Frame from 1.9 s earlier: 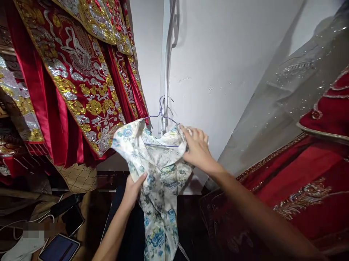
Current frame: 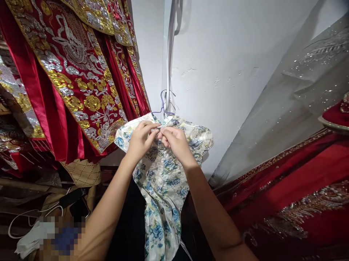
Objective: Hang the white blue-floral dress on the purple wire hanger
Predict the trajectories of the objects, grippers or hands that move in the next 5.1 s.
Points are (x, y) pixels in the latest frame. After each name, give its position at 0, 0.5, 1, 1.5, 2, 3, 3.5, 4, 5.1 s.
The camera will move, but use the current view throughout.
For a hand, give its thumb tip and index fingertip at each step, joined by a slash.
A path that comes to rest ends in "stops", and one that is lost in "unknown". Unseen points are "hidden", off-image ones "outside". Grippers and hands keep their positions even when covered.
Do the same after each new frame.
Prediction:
white blue-floral dress: (164, 180) (160, 186) (166, 202) (166, 214) (161, 191) (168, 178) (169, 175) (170, 173) (111, 208)
purple wire hanger: (162, 115) (162, 115) (162, 115) (162, 115) (162, 115) (166, 117) (162, 113) (166, 113) (132, 148)
left hand: (158, 132)/(161, 127) (113, 146)/(118, 148) (146, 170)/(149, 174) (164, 173)/(171, 186) (130, 173)/(128, 172) (130, 126)/(131, 123) (133, 126)/(134, 123) (131, 130)/(134, 127) (146, 121)/(159, 135)
right hand: (162, 129)/(160, 140) (165, 166)/(165, 176) (177, 170)/(172, 176) (170, 185)/(173, 184) (179, 145)/(171, 138) (205, 130)/(201, 133) unknown

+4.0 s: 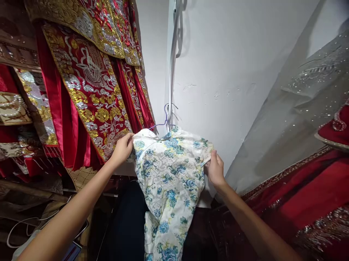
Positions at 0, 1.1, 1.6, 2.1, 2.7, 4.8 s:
white blue-floral dress: (171, 185) (111, 218) (161, 173) (161, 188) (164, 192) (171, 196)
purple wire hanger: (167, 125) (134, 158) (185, 131) (168, 139) stops
left hand: (134, 140)/(137, 137) (149, 132)/(161, 146) (135, 153)/(151, 155) (149, 191)/(153, 187) (158, 204)/(153, 191) unknown

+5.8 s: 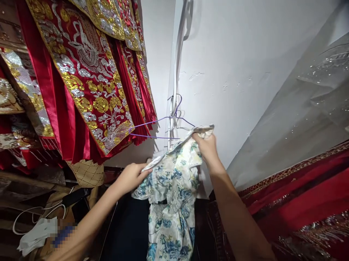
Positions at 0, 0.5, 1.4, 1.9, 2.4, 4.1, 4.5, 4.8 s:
white blue-floral dress: (172, 192) (165, 191) (172, 187) (178, 192) (195, 199) (166, 175) (172, 184) (170, 183)
purple wire hanger: (171, 128) (171, 128) (181, 131) (174, 123) (174, 123) (174, 119) (171, 129) (171, 129)
left hand: (153, 171)/(146, 179) (138, 147)/(133, 155) (147, 134)/(155, 129) (153, 142)/(153, 140) (163, 135)/(163, 122) (154, 166)/(144, 155) (169, 171)/(167, 176) (165, 192)/(164, 193)
right hand: (191, 134)/(192, 134) (192, 150)/(192, 151) (208, 151)/(214, 135) (198, 131)/(186, 138) (197, 178)/(196, 179) (219, 126)/(213, 130) (225, 135)/(220, 134) (204, 179)/(199, 180)

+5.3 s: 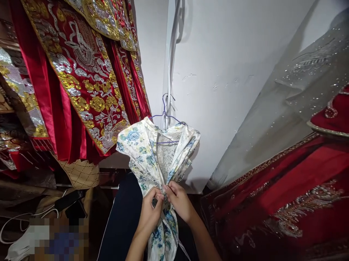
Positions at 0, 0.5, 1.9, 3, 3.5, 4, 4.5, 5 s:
white blue-floral dress: (161, 178) (162, 179) (165, 191) (164, 190) (159, 188) (161, 185) (159, 191) (161, 189)
purple wire hanger: (165, 127) (165, 127) (165, 127) (165, 127) (165, 127) (165, 127) (165, 127) (175, 130)
left hand: (164, 194)/(163, 201) (161, 193)/(162, 201) (139, 173)/(139, 177) (140, 185)/(133, 186) (131, 165)/(128, 167) (126, 146)/(124, 149) (119, 152)/(121, 155) (138, 136)/(140, 136)
right hand: (165, 186)/(170, 195) (165, 177)/(165, 187) (166, 182)/(168, 193) (193, 156)/(194, 152) (183, 146)/(176, 145) (183, 148)/(180, 150) (181, 150)/(178, 152) (184, 155)/(178, 154)

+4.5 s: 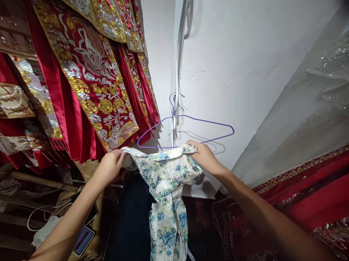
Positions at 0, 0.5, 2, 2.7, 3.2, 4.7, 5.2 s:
white blue-floral dress: (167, 194) (168, 193) (185, 176) (157, 207) (170, 165) (177, 181) (178, 187)
purple wire hanger: (181, 130) (183, 130) (173, 113) (151, 146) (196, 123) (172, 127) (172, 127)
left hand: (126, 153)/(128, 156) (144, 137)/(147, 137) (149, 128)/(150, 127) (160, 134)/(167, 139) unknown

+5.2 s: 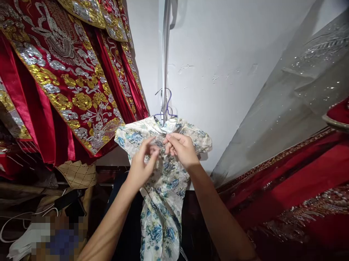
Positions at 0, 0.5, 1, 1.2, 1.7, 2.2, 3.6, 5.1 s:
white blue-floral dress: (162, 185) (159, 181) (161, 197) (156, 218) (161, 193) (156, 189) (168, 179) (124, 222)
purple wire hanger: (165, 117) (165, 117) (165, 117) (165, 117) (165, 117) (165, 117) (164, 116) (110, 160)
left hand: (159, 156)/(159, 142) (113, 126)/(114, 126) (129, 169)/(130, 169) (149, 172)/(153, 172) (138, 173)/(138, 175) (125, 149)/(123, 155) (127, 129)/(128, 133) (132, 113)/(150, 122)
right hand: (166, 133)/(164, 143) (171, 158)/(170, 167) (177, 176)/(178, 188) (153, 196)/(152, 179) (169, 140)/(169, 131) (189, 148)/(184, 144) (212, 134)/(199, 131) (187, 172)/(185, 153)

